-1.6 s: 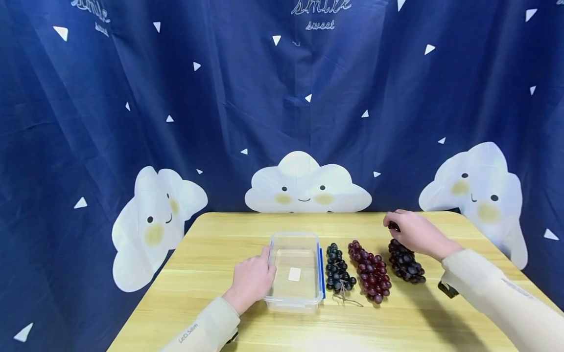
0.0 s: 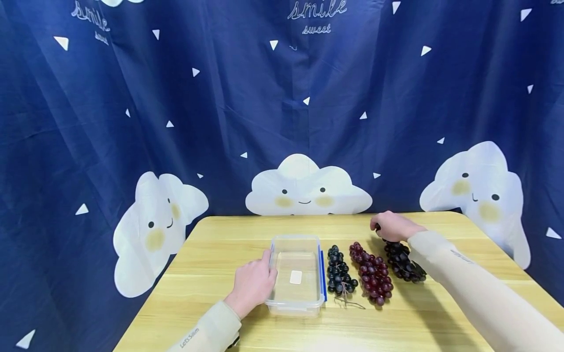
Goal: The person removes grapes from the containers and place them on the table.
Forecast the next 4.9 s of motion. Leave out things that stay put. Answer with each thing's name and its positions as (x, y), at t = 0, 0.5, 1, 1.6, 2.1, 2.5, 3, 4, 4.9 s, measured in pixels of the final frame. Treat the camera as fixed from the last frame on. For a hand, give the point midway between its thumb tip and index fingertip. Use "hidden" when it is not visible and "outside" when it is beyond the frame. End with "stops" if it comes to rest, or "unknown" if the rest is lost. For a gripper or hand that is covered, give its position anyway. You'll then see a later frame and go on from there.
right hand: (376, 233) (374, 236) (378, 237) (387, 238) (393, 251) (396, 259) (396, 259) (402, 261) (400, 263)

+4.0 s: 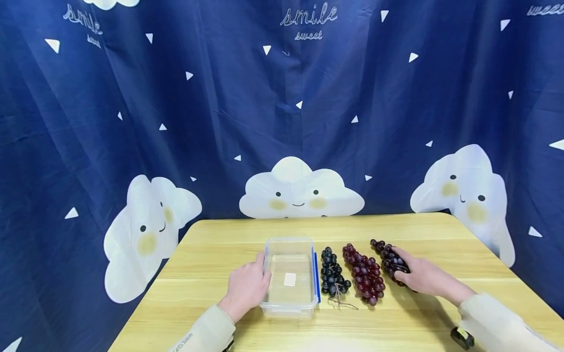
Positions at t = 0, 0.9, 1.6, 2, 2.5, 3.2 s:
right hand: (393, 260) (392, 263) (402, 257) (405, 261) (398, 263) (391, 263)

